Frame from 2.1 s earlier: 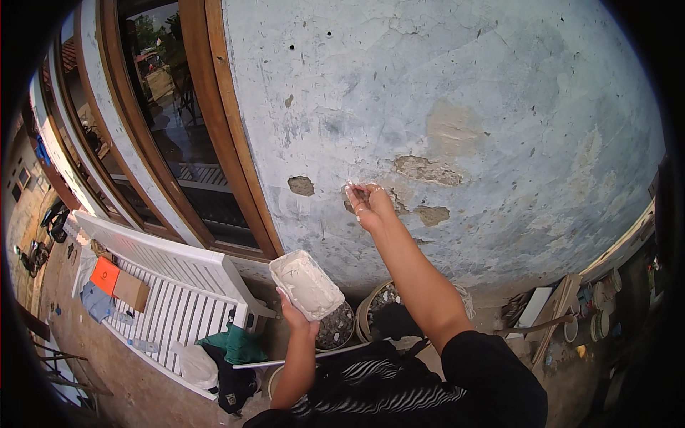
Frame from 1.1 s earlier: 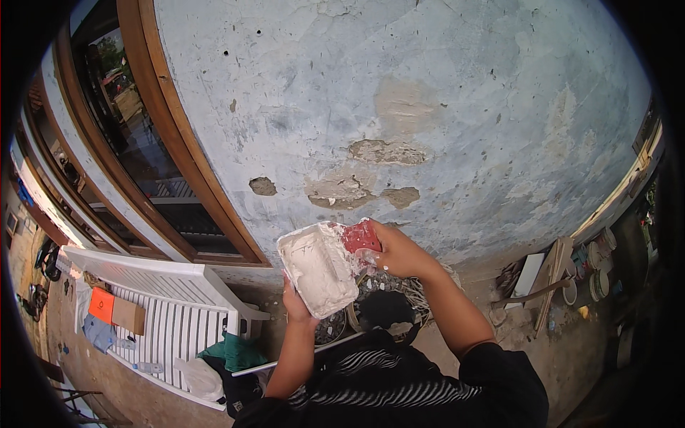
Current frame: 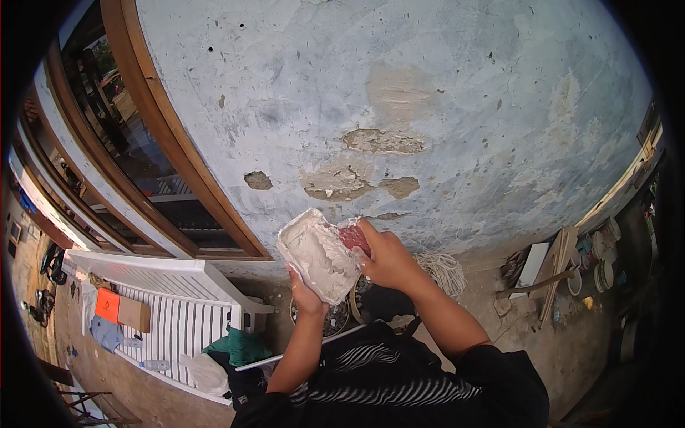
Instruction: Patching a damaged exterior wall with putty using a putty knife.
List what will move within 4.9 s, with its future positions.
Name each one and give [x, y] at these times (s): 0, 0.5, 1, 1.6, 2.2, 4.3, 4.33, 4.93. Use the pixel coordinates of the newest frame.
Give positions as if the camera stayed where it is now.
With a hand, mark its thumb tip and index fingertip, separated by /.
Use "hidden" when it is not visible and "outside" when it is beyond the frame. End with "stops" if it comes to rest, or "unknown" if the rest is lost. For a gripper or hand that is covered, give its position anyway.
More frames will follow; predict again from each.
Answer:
red putty knife: [347, 238] [347, 235] [351, 231] [346, 238] [349, 239] [348, 246] [348, 246] [378, 225]
right hand: [355, 256]/[354, 227] [358, 251]/[354, 223] [361, 246]/[360, 219] [350, 254]/[348, 233] [356, 250]/[359, 225] [351, 250]/[351, 235] [352, 249]/[352, 235] [381, 230]/[381, 224]

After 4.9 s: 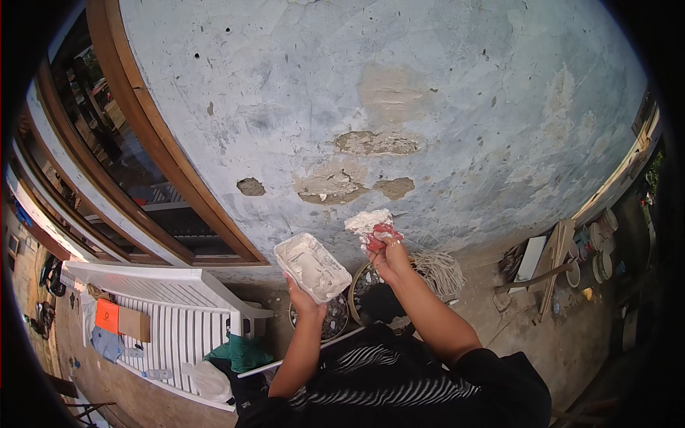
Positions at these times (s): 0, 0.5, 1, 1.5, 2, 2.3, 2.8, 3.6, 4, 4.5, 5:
rectangular plastic tub of putty: [312, 269] [303, 272] [300, 275] [305, 268] [297, 270] [299, 271] [300, 271] [296, 271] [297, 270] [293, 274] [292, 276]
red putty knife: [374, 228] [361, 205] [366, 193] [356, 209] [353, 175] [389, 168] [350, 203] [392, 173] [372, 190] [349, 194] [349, 221]
left hand: [285, 273]/[299, 256] [274, 279]/[289, 262] [271, 282]/[284, 264] [276, 275]/[291, 257] [269, 277]/[283, 259] [271, 278]/[285, 260] [271, 279]/[286, 260] [268, 278]/[282, 260] [269, 277]/[283, 260] [265, 281]/[278, 264] [262, 282]/[276, 264]
right hand: [377, 233]/[377, 226] [360, 208]/[359, 203] [373, 193]/[371, 188] [362, 211]/[358, 207] [370, 173]/[367, 172] [398, 174]/[394, 172] [357, 204]/[353, 200] [402, 184]/[399, 180] [372, 202]/[372, 190] [347, 200]/[349, 195] [349, 228]/[350, 221]

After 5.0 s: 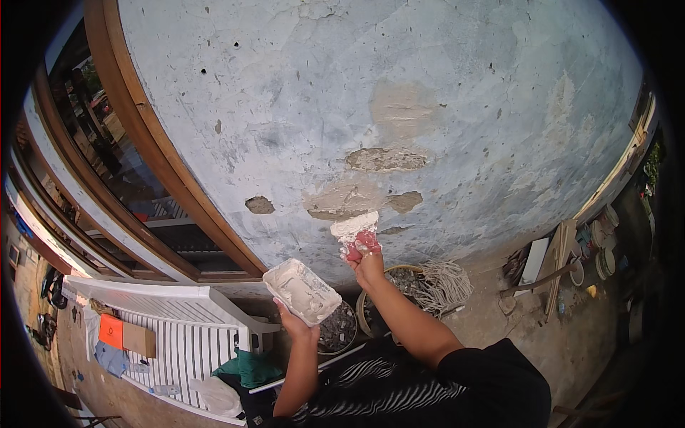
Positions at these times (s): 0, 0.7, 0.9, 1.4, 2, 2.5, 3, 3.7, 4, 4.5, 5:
rectangular plastic tub of putty: [303, 292] [303, 292] [306, 291] [307, 293] [308, 295] [308, 297] [304, 300] [314, 291] [322, 287] stops
red putty knife: [359, 235] [357, 195] [360, 181] [365, 220] [364, 189] [363, 228] [361, 177] [399, 244] [387, 253] [356, 261] [338, 277]
right hand: [358, 242]/[359, 236] [369, 189]/[365, 188] [379, 179]/[372, 179] [369, 220]/[366, 217] [378, 186]/[374, 186] [369, 227]/[367, 223] [379, 178]/[373, 176] [403, 257]/[401, 241] [394, 266]/[392, 250] [365, 275]/[367, 253] [344, 288]/[336, 265]

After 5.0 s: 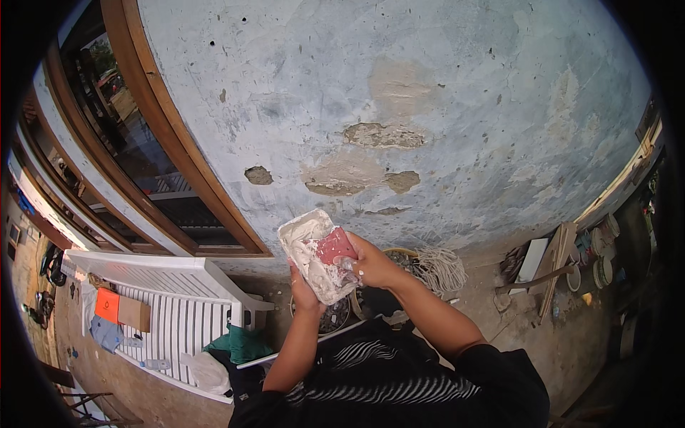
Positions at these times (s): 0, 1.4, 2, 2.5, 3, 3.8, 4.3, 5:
rectangular plastic tub of putty: [318, 257] [314, 253] [294, 258] [284, 264] [286, 262] [278, 268] stops
red putty knife: [330, 248] [344, 250] [354, 212] [341, 191] [347, 221] [340, 196] [316, 192] [353, 220]
left hand: [288, 258]/[309, 240] [291, 256]/[301, 241] [268, 265]/[279, 248] [258, 272]/[268, 255] [260, 271]/[271, 254] [253, 276]/[263, 259] stops
right hand: [335, 260]/[328, 237] [354, 252]/[346, 245] [359, 215]/[353, 212] [357, 193]/[350, 190] [352, 221]/[350, 216] [343, 203]/[340, 198] [328, 187]/[322, 186] [357, 220]/[353, 215]

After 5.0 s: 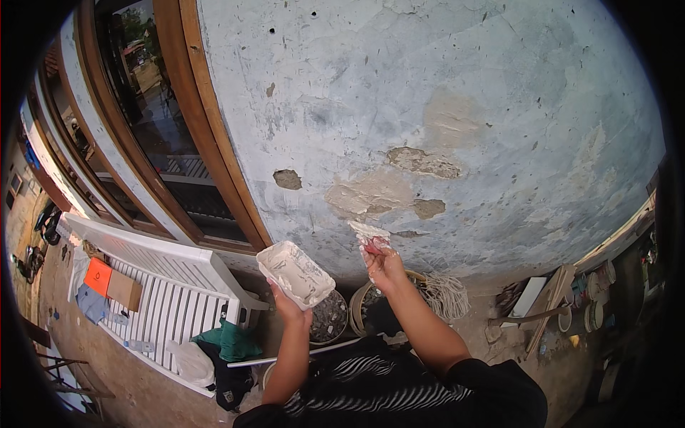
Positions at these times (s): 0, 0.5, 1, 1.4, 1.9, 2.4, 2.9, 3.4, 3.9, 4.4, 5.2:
red putty knife: [372, 239] [380, 207] [364, 234] [354, 214] [409, 211] [375, 212] [390, 237] [382, 211] [371, 225] [389, 213] [405, 218]
right hand: [377, 239]/[374, 233] [390, 209]/[387, 207] [364, 238]/[363, 233] [359, 217]/[359, 210] [406, 224]/[404, 215] [390, 214]/[385, 211] [398, 238]/[394, 231] [388, 210]/[386, 206] [375, 223]/[370, 219] [399, 221]/[393, 214] [415, 221]/[410, 213]

